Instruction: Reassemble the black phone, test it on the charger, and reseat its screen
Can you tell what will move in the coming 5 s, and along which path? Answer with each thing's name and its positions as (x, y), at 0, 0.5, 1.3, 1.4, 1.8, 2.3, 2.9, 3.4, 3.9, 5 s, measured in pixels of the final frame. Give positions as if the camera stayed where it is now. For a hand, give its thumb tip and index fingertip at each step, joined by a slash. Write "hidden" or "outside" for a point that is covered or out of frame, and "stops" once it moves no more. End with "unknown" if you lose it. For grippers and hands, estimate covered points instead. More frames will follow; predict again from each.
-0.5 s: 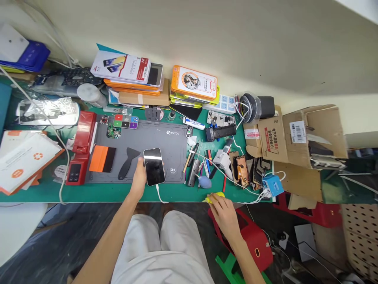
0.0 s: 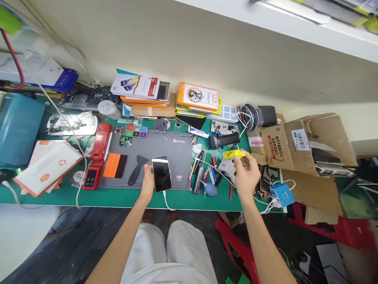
small yellow bottle: (233, 155) (224, 153) stops
left hand: (147, 163)/(160, 163) (153, 161)/(161, 162) (157, 163)/(160, 162) stops
right hand: (236, 157)/(241, 151) (225, 154)/(229, 149) (176, 193)/(178, 188) (175, 191)/(178, 185) stops

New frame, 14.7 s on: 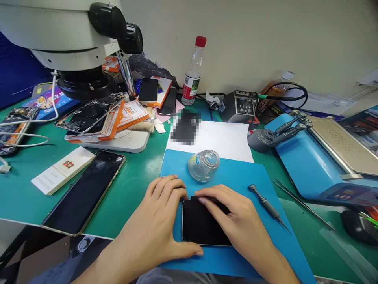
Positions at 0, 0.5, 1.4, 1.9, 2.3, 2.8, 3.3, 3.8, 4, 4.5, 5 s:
black smartphone: (211, 222) (211, 224) (216, 226) (217, 225) (217, 225) (217, 225) (217, 224) (216, 225) (217, 225) (218, 227) (219, 227)
small dark pry blade: (196, 198) (196, 201) (196, 198) (230, 203) (225, 203) (224, 203) (223, 203) (222, 204) (222, 204) (224, 204) (227, 203)
left hand: (199, 248)/(189, 200) (200, 247)/(190, 200) (195, 244)/(190, 203) (193, 241)/(191, 204) (194, 241)/(191, 202) (196, 244)/(192, 203) (198, 247)/(191, 203) (197, 246)/(191, 204) stops
right hand: (204, 196)/(195, 196) (205, 199)/(197, 202) (202, 195)/(194, 197) (241, 201)/(229, 202) (235, 201)/(225, 203) (235, 203)/(225, 203) (236, 204)/(225, 201) (238, 203)/(223, 205) (234, 202)/(223, 205) (228, 200)/(223, 206) (230, 197)/(226, 203)

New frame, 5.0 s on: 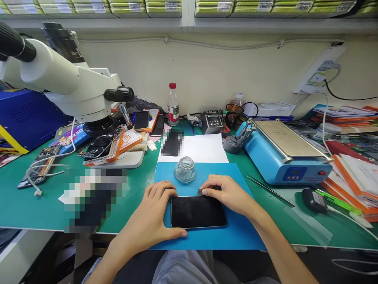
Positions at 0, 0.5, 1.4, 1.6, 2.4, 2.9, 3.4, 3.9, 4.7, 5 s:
black smartphone: (198, 212) (191, 212) (194, 210) (194, 210) (195, 211) (199, 213) (200, 215) (200, 216) (216, 213) (228, 230)
small dark pry blade: (201, 192) (179, 193) (180, 194) (180, 193) (182, 190) (228, 182) (232, 185) (232, 186) (238, 183) (243, 182)
left hand: (182, 230)/(177, 199) (184, 233)/(176, 196) (184, 233)/(175, 197) (184, 232)/(175, 197) (184, 234)/(177, 197) (188, 229)/(198, 202) (182, 224)/(196, 213) (182, 227)/(197, 206) (235, 244)/(231, 203) (221, 244)/(243, 217)
right hand: (202, 187)/(200, 192) (184, 190)/(181, 195) (183, 191)/(179, 197) (183, 190)/(179, 197) (187, 187)/(183, 192) (232, 185)/(225, 183) (237, 187)/(231, 186) (237, 187)/(230, 185) (244, 185)/(236, 179) (249, 184)/(241, 178)

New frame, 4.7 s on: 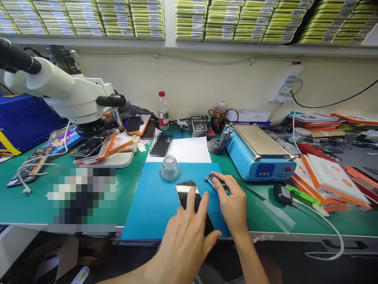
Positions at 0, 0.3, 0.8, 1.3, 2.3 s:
black smartphone: (193, 204) (200, 217) (184, 210) stops
small dark pry blade: (211, 176) (217, 175) (189, 182) (181, 184) (181, 185)
left hand: (207, 230)/(205, 194) (194, 230)/(213, 204) (179, 227)/(180, 195) (179, 226)/(178, 195) (179, 226)/(178, 192)
right hand: (216, 177)/(211, 173) (220, 177)/(215, 172) (195, 186)/(191, 186) (190, 190)/(186, 192) (189, 188)/(187, 194)

